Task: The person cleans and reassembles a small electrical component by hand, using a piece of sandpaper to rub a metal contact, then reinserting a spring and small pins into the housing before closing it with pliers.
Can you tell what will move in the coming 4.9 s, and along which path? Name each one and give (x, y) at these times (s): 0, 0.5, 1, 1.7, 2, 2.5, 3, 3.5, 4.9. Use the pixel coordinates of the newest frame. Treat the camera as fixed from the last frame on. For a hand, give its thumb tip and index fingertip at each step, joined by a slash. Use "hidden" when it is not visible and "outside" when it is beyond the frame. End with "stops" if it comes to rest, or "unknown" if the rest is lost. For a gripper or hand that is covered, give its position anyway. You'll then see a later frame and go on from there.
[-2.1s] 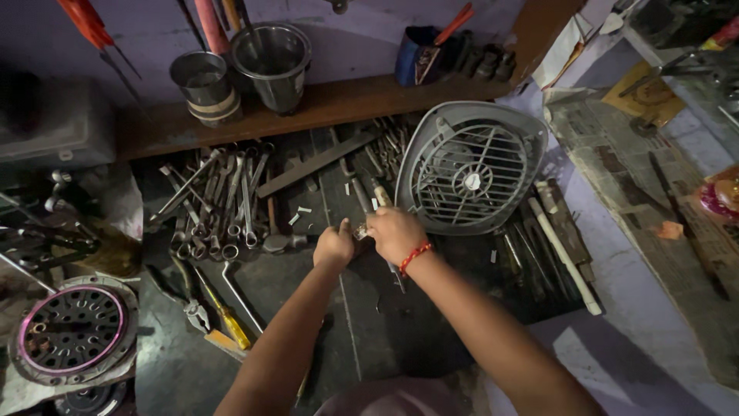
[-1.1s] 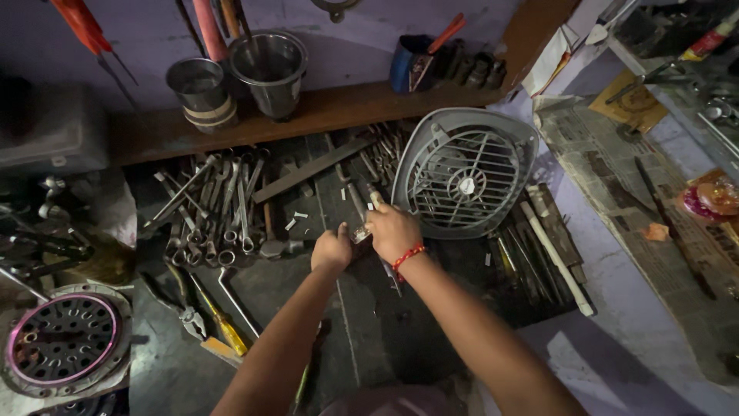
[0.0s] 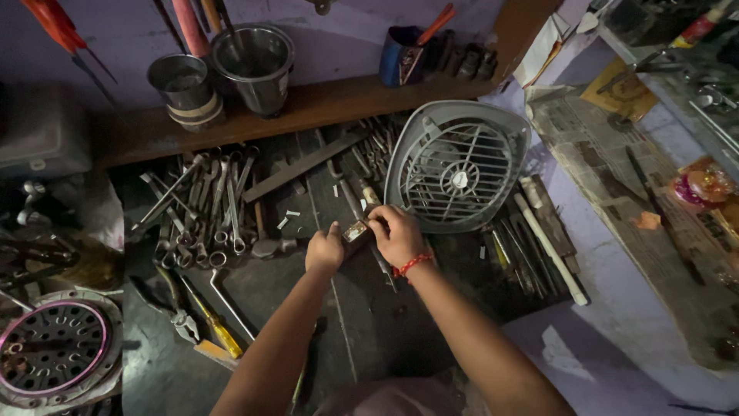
small metal electrical component block: (356, 235) (357, 234) (346, 234) (330, 237) (326, 229) (342, 229) stops
flat chisel with pale wooden handle: (372, 200) (372, 200) (368, 194) (349, 190) (349, 171) (363, 196) (356, 230) (342, 259) (338, 284)
left hand: (335, 223)/(334, 237) (335, 225)/(332, 237) (324, 228)/(327, 243) (307, 234)/(327, 249) (303, 228)/(318, 245) (353, 237)/(336, 231) (357, 260)/(343, 240) (352, 258)/(341, 239) (344, 248)/(338, 237)
right hand: (373, 222)/(375, 215) (390, 222)/(389, 213) (371, 225)/(362, 198) (348, 212)/(352, 194) (363, 185)/(361, 173) (401, 236)/(413, 229) (363, 270)/(382, 238) (348, 342)/(344, 327) (334, 370)/(352, 350)

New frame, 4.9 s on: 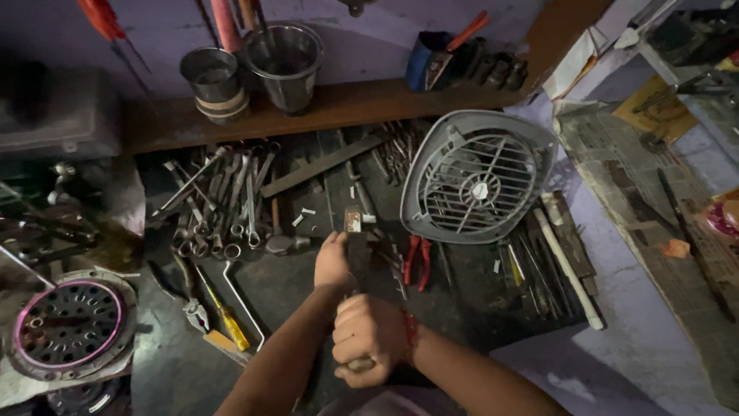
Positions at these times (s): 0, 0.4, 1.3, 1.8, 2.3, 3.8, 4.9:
flat chisel with pale wooden handle: (359, 295) (360, 287) (379, 256) (379, 255) (378, 248) (374, 267) (381, 280)
red-handled cutting pliers: (417, 257) (417, 257) (417, 257) (417, 252) (427, 256) (428, 336) (423, 335)
left hand: (358, 250)/(352, 239) (344, 259)/(349, 237) (396, 249)/(398, 239) (402, 251)/(380, 252) (401, 242)/(377, 247) (397, 256)/(379, 260) (402, 284)/(389, 280)
right hand: (342, 374)/(362, 356) (344, 365)/(362, 349) (360, 290)/(347, 264) (403, 276)/(421, 247) (427, 271)/(434, 253) (448, 343)/(452, 319) (435, 341)/(445, 332)

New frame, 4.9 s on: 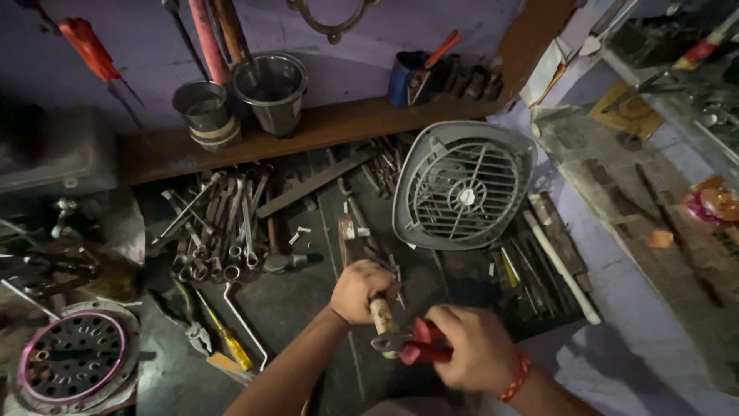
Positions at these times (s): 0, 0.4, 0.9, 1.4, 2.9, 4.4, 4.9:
small metal electrical component block: (349, 237) (349, 237) (349, 237) (349, 237) (353, 255) (349, 253) (350, 248)
flat chisel with pale wooden handle: (374, 295) (377, 307) (380, 302) (378, 301) (301, 273) (292, 259) (292, 259)
red-handled cutting pliers: (416, 344) (453, 371) (466, 320) (456, 328) (444, 268) stops
left hand: (395, 297)/(383, 294) (394, 317)/(391, 304) (400, 316)/(391, 301) (396, 317)/(389, 301) (314, 283)/(319, 265) (355, 277)/(351, 216) (354, 278)/(355, 220)
right hand: (429, 351)/(438, 340) (442, 350)/(454, 343) (457, 332)/(464, 310) (445, 334)/(454, 317) (356, 258)/(354, 250) (363, 248)/(357, 238) (357, 244)/(356, 241)

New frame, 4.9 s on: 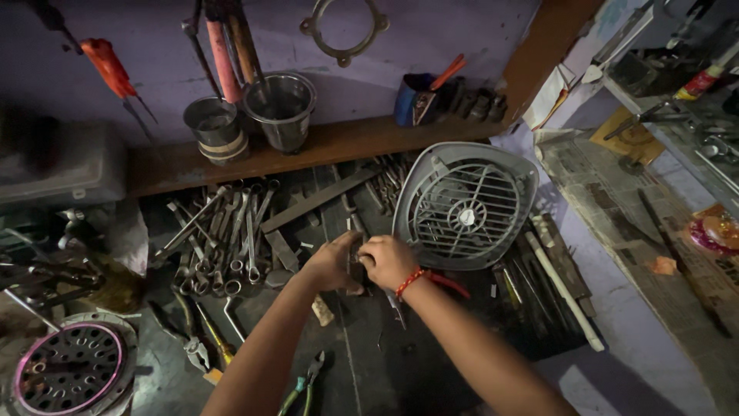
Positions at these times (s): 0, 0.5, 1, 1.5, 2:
flat chisel with pale wooden handle: (296, 270) (300, 281) (358, 331) (375, 313) (368, 312)
red-handled cutting pliers: (446, 281) (446, 281) (425, 280) stops
left hand: (357, 293)/(359, 235) (323, 334)/(330, 317) (384, 384)/(384, 365) (424, 365)/(395, 361) (402, 362)/(385, 355)
right hand: (361, 259)/(360, 255) (391, 271)/(389, 262) (425, 298)/(433, 273) stops

